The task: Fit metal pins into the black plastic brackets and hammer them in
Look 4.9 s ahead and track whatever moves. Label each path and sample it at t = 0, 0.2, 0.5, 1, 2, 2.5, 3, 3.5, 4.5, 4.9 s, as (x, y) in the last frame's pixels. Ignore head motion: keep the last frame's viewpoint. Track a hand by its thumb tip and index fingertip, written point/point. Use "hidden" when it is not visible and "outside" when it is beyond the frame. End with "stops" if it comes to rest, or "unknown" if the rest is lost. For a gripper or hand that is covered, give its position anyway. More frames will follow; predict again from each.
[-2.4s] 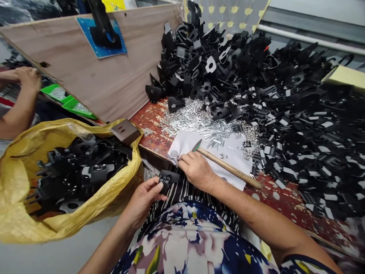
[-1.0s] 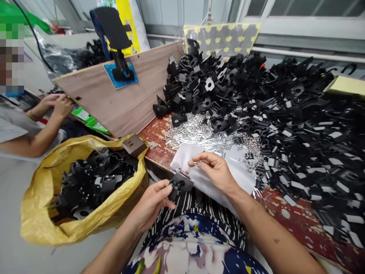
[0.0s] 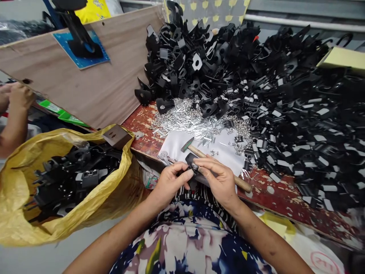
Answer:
wooden-handled hammer with green head: (214, 161) (214, 161) (214, 161) (214, 161) (214, 161) (214, 161) (213, 159) (213, 161) (225, 151) (225, 151)
black plastic bracket: (192, 164) (195, 160) (196, 163) (193, 160) (190, 151) (170, 175) (181, 169) (179, 168) hidden hidden
left hand: (195, 172)/(192, 178) (197, 171)/(192, 177) (194, 170)/(188, 176) (183, 158)/(185, 165) (188, 156)/(182, 165) (166, 174)/(165, 165) (178, 160)/(184, 163) (173, 159)/(181, 164) (194, 162)/(194, 162) (194, 165)/(195, 163)
right hand: (201, 167)/(196, 165) (199, 173)/(193, 170) (227, 147)/(220, 149) (224, 138)/(219, 139) (185, 164)/(182, 166) (196, 174)/(192, 170) (226, 171)/(219, 157) (225, 180)/(218, 163) (258, 95)/(252, 95) (228, 112)/(225, 115)

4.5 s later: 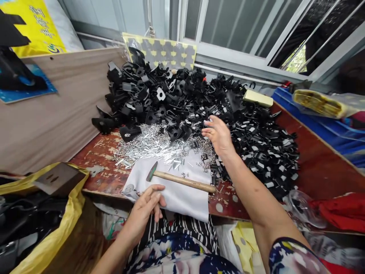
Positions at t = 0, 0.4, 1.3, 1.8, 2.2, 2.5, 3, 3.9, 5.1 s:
black plastic bracket: hidden (189, 128) (155, 198) (180, 185) (173, 199) (164, 196) (168, 201) (177, 202) (162, 192)
small black plastic clip: hidden hidden (201, 134) (179, 179) (173, 197) (160, 204) (164, 208) hidden hidden
left hand: (162, 192)/(164, 190) (162, 196)/(164, 192) (148, 203)/(149, 196) (182, 187)/(185, 188) (171, 200)/(175, 203) (161, 206)/(161, 210) (166, 206)/(165, 209) (177, 222)/(177, 230) (157, 196)/(154, 203)
right hand: (207, 124)/(204, 122) (190, 137)/(187, 139) (202, 139)/(196, 137) (185, 182)/(178, 179) (178, 210)/(169, 196) (191, 185)/(184, 183) (200, 163)/(198, 165) (182, 236)/(184, 211) (178, 188)/(170, 184)

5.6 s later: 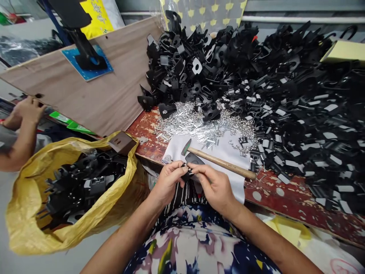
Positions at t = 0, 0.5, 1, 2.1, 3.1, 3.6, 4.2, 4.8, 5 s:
wooden-handled hammer with green head: (217, 161) (217, 161) (217, 161) (217, 161) (206, 171) (215, 154) stops
black plastic bracket: (193, 163) (187, 162) (188, 162) (176, 182) (182, 175) (191, 172) hidden hidden hidden
black plastic bracket: (211, 114) (211, 114) (211, 114) (211, 114) (211, 114) (211, 114) (209, 112) (195, 162) (197, 161)
left hand: (190, 168)/(188, 174) (179, 158)/(182, 164) (183, 162)/(187, 166) (171, 176)/(172, 170) (177, 163)/(183, 167) (181, 157)/(188, 158) (191, 161)/(192, 166) (192, 156)/(192, 153) (190, 159)/(187, 158)
right hand: (202, 174)/(193, 172) (196, 170)/(186, 169) (195, 167)/(185, 169) (200, 170)/(201, 162) (224, 182)/(213, 166) (196, 187)/(190, 175) (204, 118)/(205, 109) (205, 168)/(197, 167) (227, 155)/(220, 149)

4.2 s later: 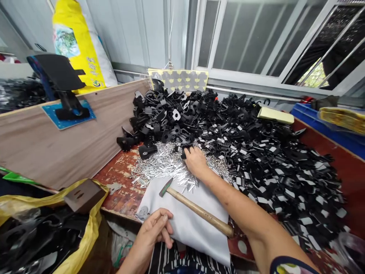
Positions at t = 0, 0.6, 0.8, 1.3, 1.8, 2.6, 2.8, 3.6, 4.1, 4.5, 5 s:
black plastic bracket: (187, 152) (174, 215) (176, 213) (176, 225) (173, 227) (195, 218) (196, 216) (183, 217) (185, 213) (186, 221) (177, 218)
small black plastic clip: hidden hidden hidden (240, 184) (205, 197) (192, 208) (194, 207) (180, 225) hidden hidden hidden
left hand: (170, 213)/(171, 219) (170, 208)/(171, 201) (168, 212)/(165, 210) (167, 224)/(168, 221) (166, 230)/(164, 221) (193, 223)/(193, 226) (199, 222)/(199, 226) (183, 226)/(182, 230) (186, 224)/(185, 228) (190, 240)/(181, 257) (175, 224)/(167, 239)
right hand: (183, 159)/(184, 150) (185, 221)/(177, 220) (206, 201)/(199, 194) (241, 187)/(238, 180) (208, 195)/(203, 190) (203, 207)/(195, 203) (202, 212)/(191, 207) (211, 184)/(210, 186) (216, 180)/(214, 182) (192, 252)/(193, 238) (190, 177)/(188, 183)

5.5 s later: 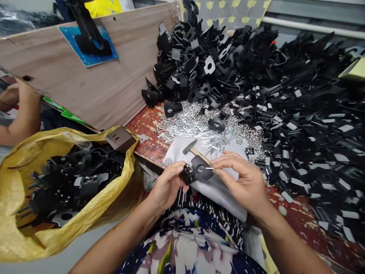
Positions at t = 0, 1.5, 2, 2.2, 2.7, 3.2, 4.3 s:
wooden-handled hammer with green head: (210, 163) (210, 163) (220, 167) (227, 177) (211, 186) (211, 177) (218, 172)
black plastic bracket: (197, 169) (187, 189) (182, 178) (182, 177) (182, 179) (181, 177) (180, 176)
left hand: (186, 167)/(188, 174) (190, 196)/(182, 183) (181, 168)/(187, 170) (178, 167)/(186, 172) (177, 167)/(183, 174) (178, 168)/(182, 172) (183, 180)/(181, 170)
right hand: (218, 168)/(215, 170) (199, 188)/(194, 190) (234, 181)/(232, 173) (245, 200)/(240, 180) (235, 207)/(227, 188) (226, 192)/(219, 177) (205, 177)/(198, 174)

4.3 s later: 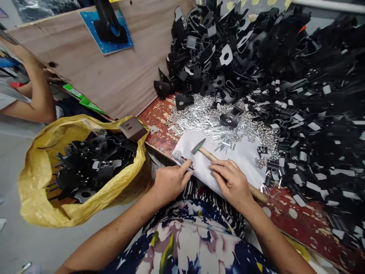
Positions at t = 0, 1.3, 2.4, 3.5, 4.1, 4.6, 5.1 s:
black plastic bracket: (229, 119) (241, 117) (219, 186) (240, 180) (230, 173) (216, 172) (228, 173)
small black plastic clip: hidden hidden (342, 176) (238, 170) (225, 179) (212, 178) hidden
left hand: (191, 173)/(189, 163) (195, 167)/(195, 160) (213, 182)/(212, 182) (244, 186)/(241, 187) (228, 183)/(226, 185) (214, 178)/(211, 182) (233, 184)/(216, 188)
right hand: (214, 172)/(207, 169) (257, 126)/(244, 125) (326, 175)/(328, 164) (244, 177)/(235, 171) (235, 186)/(223, 173) (247, 140)/(245, 142) (238, 191)/(224, 179)

